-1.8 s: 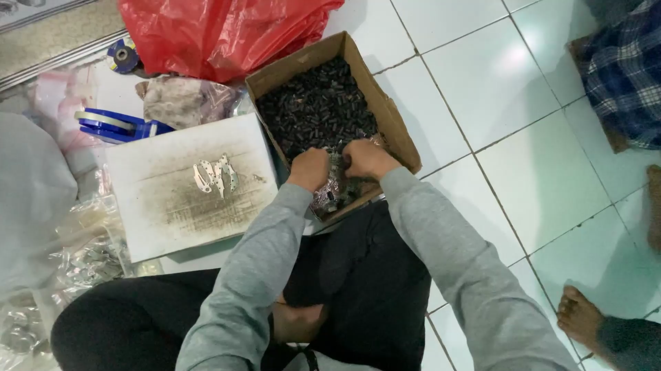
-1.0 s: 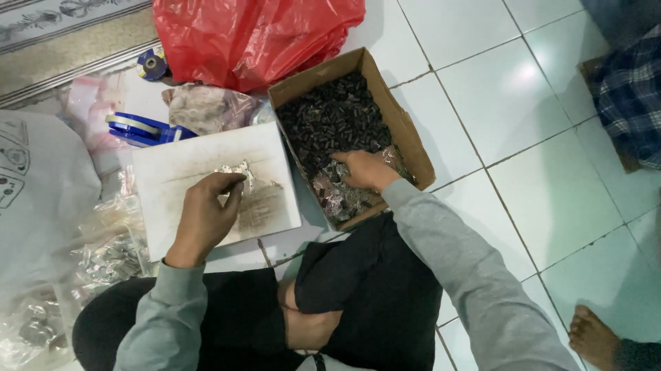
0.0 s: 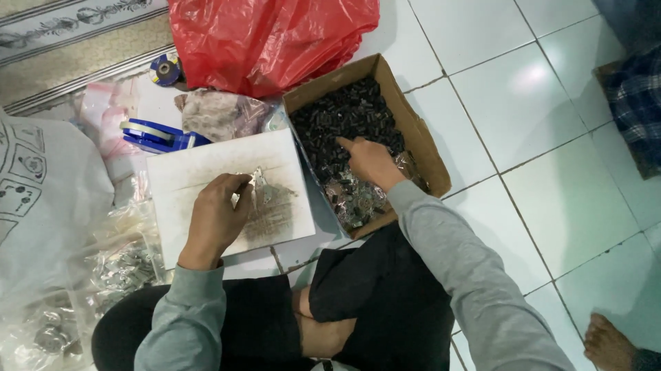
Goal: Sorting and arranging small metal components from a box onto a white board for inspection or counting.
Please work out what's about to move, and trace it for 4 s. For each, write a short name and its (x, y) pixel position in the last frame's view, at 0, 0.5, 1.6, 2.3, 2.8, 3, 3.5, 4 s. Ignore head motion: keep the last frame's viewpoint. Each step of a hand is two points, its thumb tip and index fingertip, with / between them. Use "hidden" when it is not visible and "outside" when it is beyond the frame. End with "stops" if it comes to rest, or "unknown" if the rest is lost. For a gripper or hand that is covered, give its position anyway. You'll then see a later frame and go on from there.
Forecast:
small clear plastic bag: hidden hidden hidden hidden hidden hidden (108, 207) (80, 209)
bunch of flat silver metal pieces: (255, 187) (254, 187) (252, 184) (234, 196) (253, 183) (259, 179) stops
left hand: (249, 190)/(251, 181) (244, 188)/(247, 178) (203, 174)/(201, 161) (214, 210)/(212, 196) (187, 199)/(185, 191) (137, 179)/(90, 171) (122, 173)/(116, 162) (116, 172)/(110, 158)
right hand: (355, 157)/(341, 140) (336, 158)/(329, 149) (349, 158)/(340, 133) (257, 236)/(249, 191) (211, 199)/(209, 184) (154, 184)/(152, 170) (112, 211)/(109, 202) (84, 205)/(88, 202)

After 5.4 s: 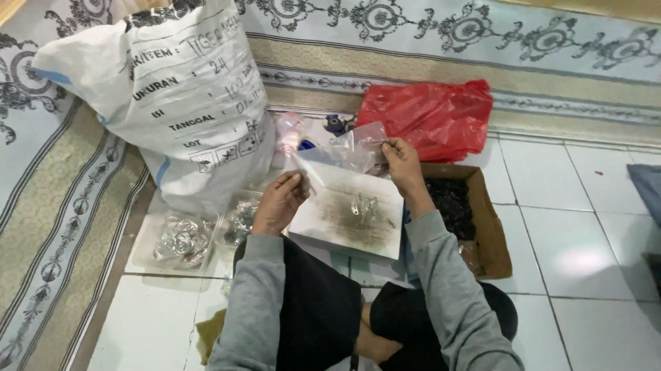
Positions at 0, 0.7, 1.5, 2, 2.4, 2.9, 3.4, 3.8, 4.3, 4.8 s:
small clear plastic bag: (349, 153) (360, 304) (357, 286) (345, 235) (351, 201) (349, 212) (346, 207) (353, 204) (371, 196) (369, 197)
bunch of flat silver metal pieces: (364, 206) (364, 206) (367, 216) (358, 208) (369, 219) (357, 222) (361, 209) (361, 214) (370, 213) (361, 215)
left hand: (299, 177)/(298, 175) (358, 283)/(349, 291) (339, 267)/(338, 264) (328, 227)/(328, 225) (351, 200)/(351, 197) (362, 221)/(368, 211) (353, 221)/(354, 210) (361, 204)/(362, 198) (356, 184)/(357, 182) (360, 191)/(361, 187)
right hand: (385, 145)/(381, 142) (361, 297)/(359, 293) (361, 219)/(383, 215) (358, 218)/(362, 215) (377, 214)/(375, 212) (360, 219)/(358, 216) (353, 219)/(349, 221) (374, 218)/(370, 200) (370, 223)/(382, 210) (367, 207)/(368, 216)

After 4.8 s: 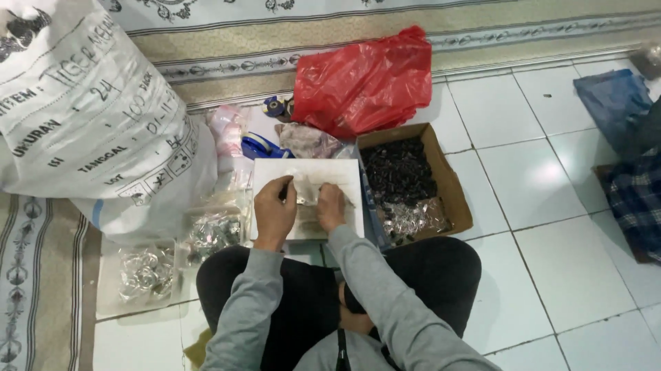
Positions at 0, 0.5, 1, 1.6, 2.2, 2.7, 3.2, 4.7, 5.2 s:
small clear plastic bag: (303, 188) (305, 187) (306, 192) (303, 188) (305, 194) (305, 197) (309, 205) (312, 197) (303, 155)
bunch of flat silver metal pieces: (314, 196) (312, 194) (314, 196) (307, 192) (313, 208) (308, 208) (311, 215) (312, 205) (304, 158)
left hand: (290, 183)/(292, 178) (289, 188)/(291, 181) (292, 189)/(294, 182) (296, 171)/(297, 168) (291, 173)/(296, 168) (297, 180)/(299, 175) (305, 188)/(300, 177) (298, 193)/(303, 175) (286, 162)/(292, 163)
right hand: (315, 189)/(320, 195) (303, 187)/(320, 191) (312, 190)/(321, 186) (309, 190)/(305, 186) (319, 207)/(322, 202) (318, 200)/(317, 194) (313, 207)/(316, 192) (325, 183)/(323, 181) (314, 169)/(312, 157)

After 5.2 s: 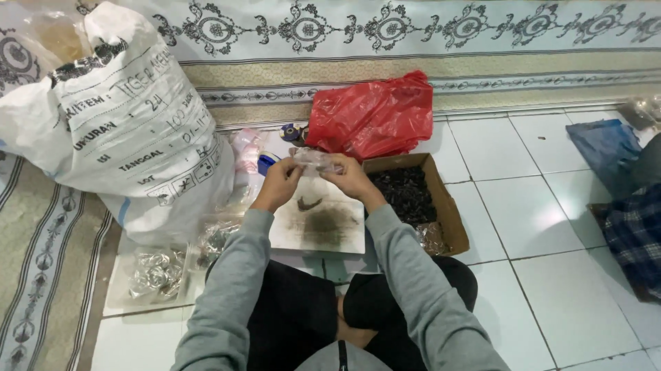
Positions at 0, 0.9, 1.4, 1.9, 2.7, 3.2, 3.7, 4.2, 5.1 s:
small clear plastic bag: (314, 164) (320, 216) (321, 216) (325, 216) (314, 210) (314, 205) (311, 199) (304, 197) (304, 197)
bunch of flat silver metal pieces: (315, 166) (320, 212) (321, 217) (325, 216) (314, 209) (314, 204) (311, 199) (304, 197) (304, 197)
left hand: (299, 169)/(303, 171) (319, 248)/(315, 232) (313, 215)/(310, 216) (322, 214)/(312, 215) (336, 236)/(327, 214) (336, 238)/(328, 215) (341, 238)/(329, 211) (334, 237)/(321, 212) (334, 238)/(323, 210)
right hand: (323, 176)/(322, 165) (331, 245)/(328, 232) (332, 212)/(333, 218) (335, 215)/(337, 221) (325, 204)/(329, 201) (323, 197)/(324, 194) (300, 164)/(302, 161) (284, 160)/(284, 161) (304, 167)/(308, 166)

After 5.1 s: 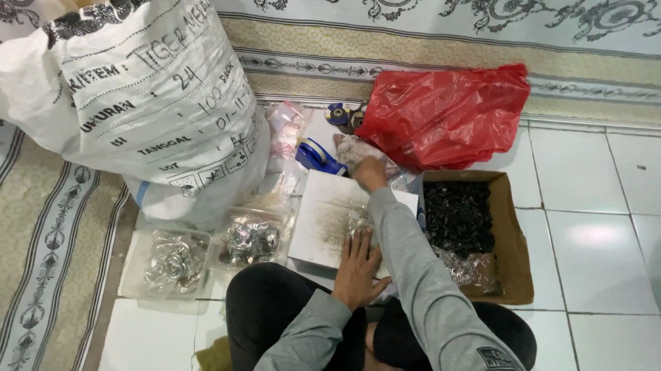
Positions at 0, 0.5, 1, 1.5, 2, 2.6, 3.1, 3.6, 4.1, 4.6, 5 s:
small clear plastic bag: (358, 222) (362, 224) (362, 223) (365, 223) (380, 237) (370, 220) (373, 223) (368, 221) (364, 219) (296, 202) (200, 241)
bunch of flat silver metal pieces: (358, 222) (364, 228) (364, 228) (366, 228) (386, 247) (376, 233) (380, 237) (374, 235) (368, 236) (299, 226) (192, 267)
left hand: (389, 278)/(381, 242) (394, 282)/(383, 245) (389, 282)/(381, 246) (384, 284)/(380, 247) (374, 242)/(375, 244) (374, 244)/(370, 236) (375, 246)/(365, 238) (375, 248)/(362, 239) (362, 246)/(351, 237) (285, 239)/(274, 229) (172, 278)/(163, 271)
right hand: (357, 175)/(362, 174) (375, 222)/(377, 218) (371, 231)/(372, 228) (372, 227)/(398, 217) (407, 228)/(400, 222) (391, 223)/(398, 220) (381, 239)/(386, 237) (377, 239)/(387, 234) (379, 233)/(378, 227) (310, 222)/(309, 210) (205, 261)/(206, 242)

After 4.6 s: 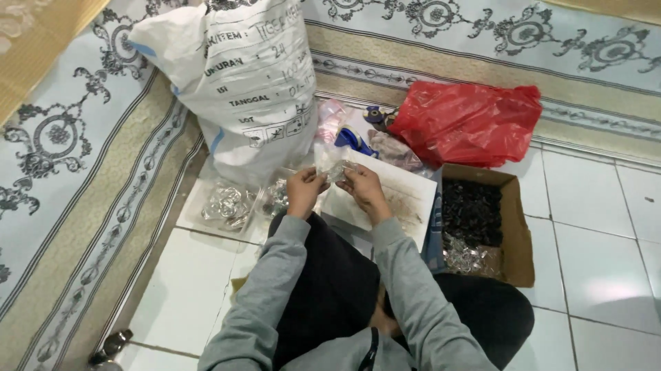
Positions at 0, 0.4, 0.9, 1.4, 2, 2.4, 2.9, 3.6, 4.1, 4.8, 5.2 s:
small clear plastic bag: (333, 165) (250, 187) (225, 202) stops
bunch of flat silver metal pieces: (336, 171) (249, 193) (221, 206) (222, 208) (225, 202) hidden hidden hidden hidden hidden hidden
small black component: hidden hidden hidden hidden hidden hidden hidden hidden (472, 217) (445, 209) (418, 205)
left hand: (325, 174)/(316, 171) (234, 196)/(226, 194) (206, 209)/(202, 205) (209, 212)/(206, 207) (245, 222)/(228, 205) (290, 183)/(276, 177) (404, 214)/(396, 194) (407, 210)/(398, 190) (408, 210)/(399, 190) (449, 215)/(449, 205) (419, 207)/(417, 206)
right hand: (345, 170)/(344, 164) (260, 188)/(262, 178) (236, 207)/(237, 197) (238, 210)/(240, 201) (240, 197)/(241, 189) (341, 194)/(338, 184) (438, 222)/(438, 215) (470, 220)/(472, 215) (469, 220)/(472, 218) (446, 213)/(443, 213) (456, 209)/(456, 210)

